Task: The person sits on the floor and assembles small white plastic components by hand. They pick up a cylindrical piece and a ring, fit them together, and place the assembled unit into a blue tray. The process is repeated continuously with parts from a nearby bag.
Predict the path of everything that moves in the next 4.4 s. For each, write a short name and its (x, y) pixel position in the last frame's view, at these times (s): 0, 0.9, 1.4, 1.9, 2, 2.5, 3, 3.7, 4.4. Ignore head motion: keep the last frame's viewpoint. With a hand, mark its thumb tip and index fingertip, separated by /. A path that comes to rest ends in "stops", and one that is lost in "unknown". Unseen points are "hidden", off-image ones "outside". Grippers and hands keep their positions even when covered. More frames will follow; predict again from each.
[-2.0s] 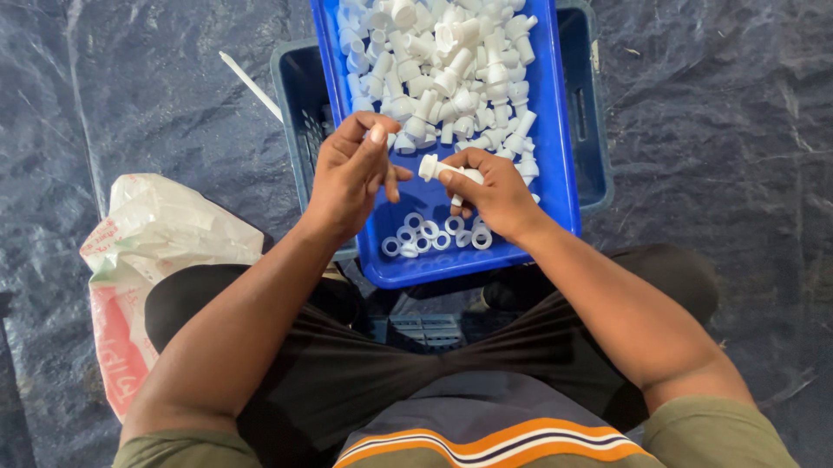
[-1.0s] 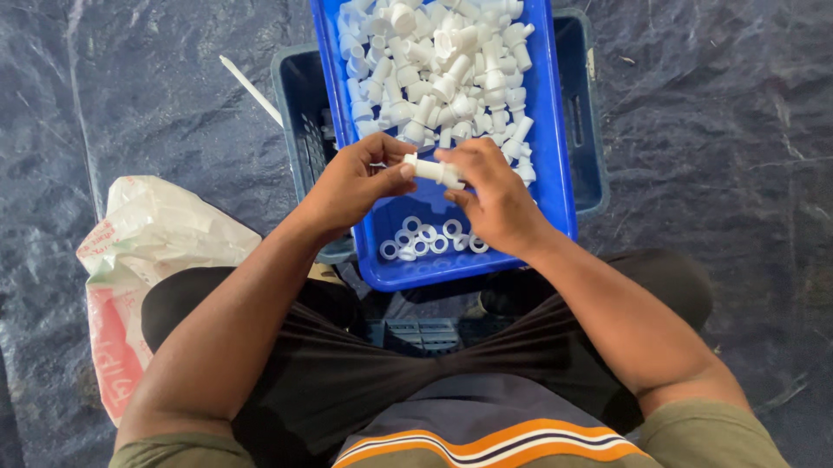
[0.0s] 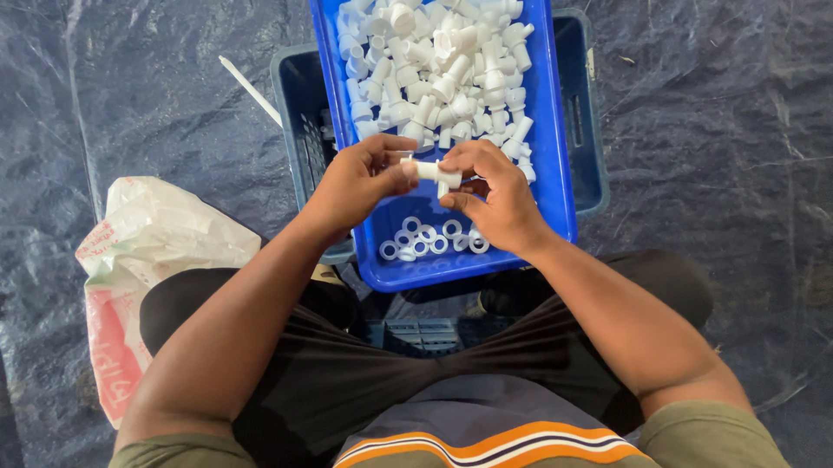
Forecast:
white plastic tap body: (440, 174) (443, 179) (439, 183) (441, 172) (439, 173) (437, 183) (449, 174) (312, 168) hidden
white plastic ring nut: (409, 168) (413, 173) (413, 189) (413, 166) (413, 172) (409, 183) (421, 169) hidden hidden
white plastic tap body: hidden hidden hidden hidden hidden hidden hidden (484, 166) (456, 158)
left hand: (414, 170)/(417, 155) (420, 181)/(419, 141) (427, 170)/(435, 171) (413, 170)/(423, 173) (412, 167)/(422, 170) (419, 168)/(424, 162) (434, 185)/(419, 158) (312, 177)/(291, 155) (350, 158)/(323, 139)
right hand: (442, 201)/(444, 168) (445, 196)/(452, 172) (450, 198)/(457, 176) (447, 194)/(458, 165) (446, 195)/(454, 175) (445, 201)/(452, 178) (450, 193)/(459, 167) (494, 180)/(489, 154) (457, 199)/(455, 193)

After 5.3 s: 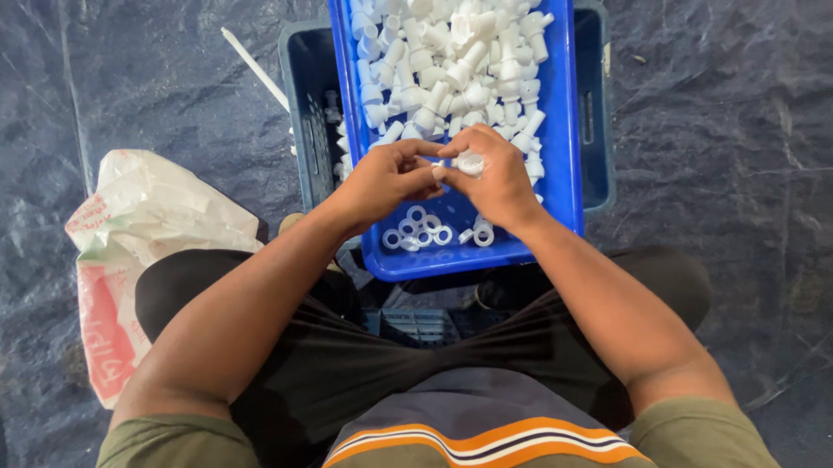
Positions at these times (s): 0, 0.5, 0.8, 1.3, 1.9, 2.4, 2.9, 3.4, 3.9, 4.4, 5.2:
white plastic tap body: (465, 164) (473, 151) (462, 158) (452, 164) (453, 168) (450, 167) (450, 175) (450, 171) (447, 170) (449, 169) (459, 163)
white plastic ring nut: (436, 169) (433, 165) (429, 162) (424, 161) (422, 167) (430, 154) (418, 173) (417, 167) (413, 166) (415, 163) (430, 159)
left hand: (437, 174)/(448, 158) (434, 172)/(442, 149) (427, 163)/(431, 149) (420, 152)/(433, 151) (426, 171)/(424, 159) (430, 176)/(421, 140) (423, 159)/(419, 163) (420, 163)/(415, 163) (412, 148)/(419, 174) (421, 165)/(424, 159) (426, 191)/(417, 140)
right hand: (441, 171)/(448, 152) (466, 154)/(474, 131) (452, 171)/(473, 145) (454, 183)/(458, 149) (449, 181)/(461, 150) (457, 160)/(457, 179) (441, 178)/(444, 175) (439, 179)/(448, 169) (439, 181)/(452, 165) (438, 181)/(455, 157) (456, 166)/(458, 163)

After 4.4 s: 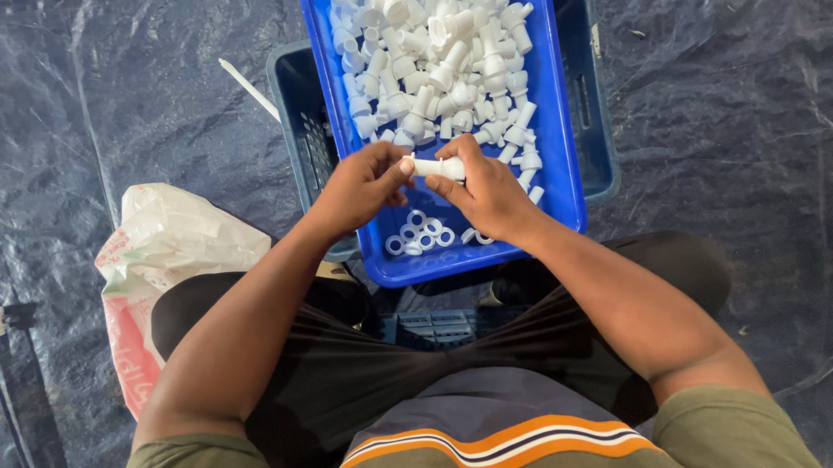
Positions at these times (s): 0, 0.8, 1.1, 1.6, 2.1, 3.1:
white plastic ring nut: (407, 165) (422, 159) (421, 168) (424, 162) (424, 163) (425, 171)
left hand: (413, 167)/(417, 160) (419, 192)/(407, 143) (427, 187)/(419, 162) (427, 183)/(417, 150) (434, 177)/(426, 149) (437, 189)/(427, 158)
right hand: (430, 181)/(446, 155) (448, 164)/(453, 161) (448, 166)/(451, 166) (453, 163)/(454, 160) (450, 165)/(449, 164) (454, 156)/(448, 166)

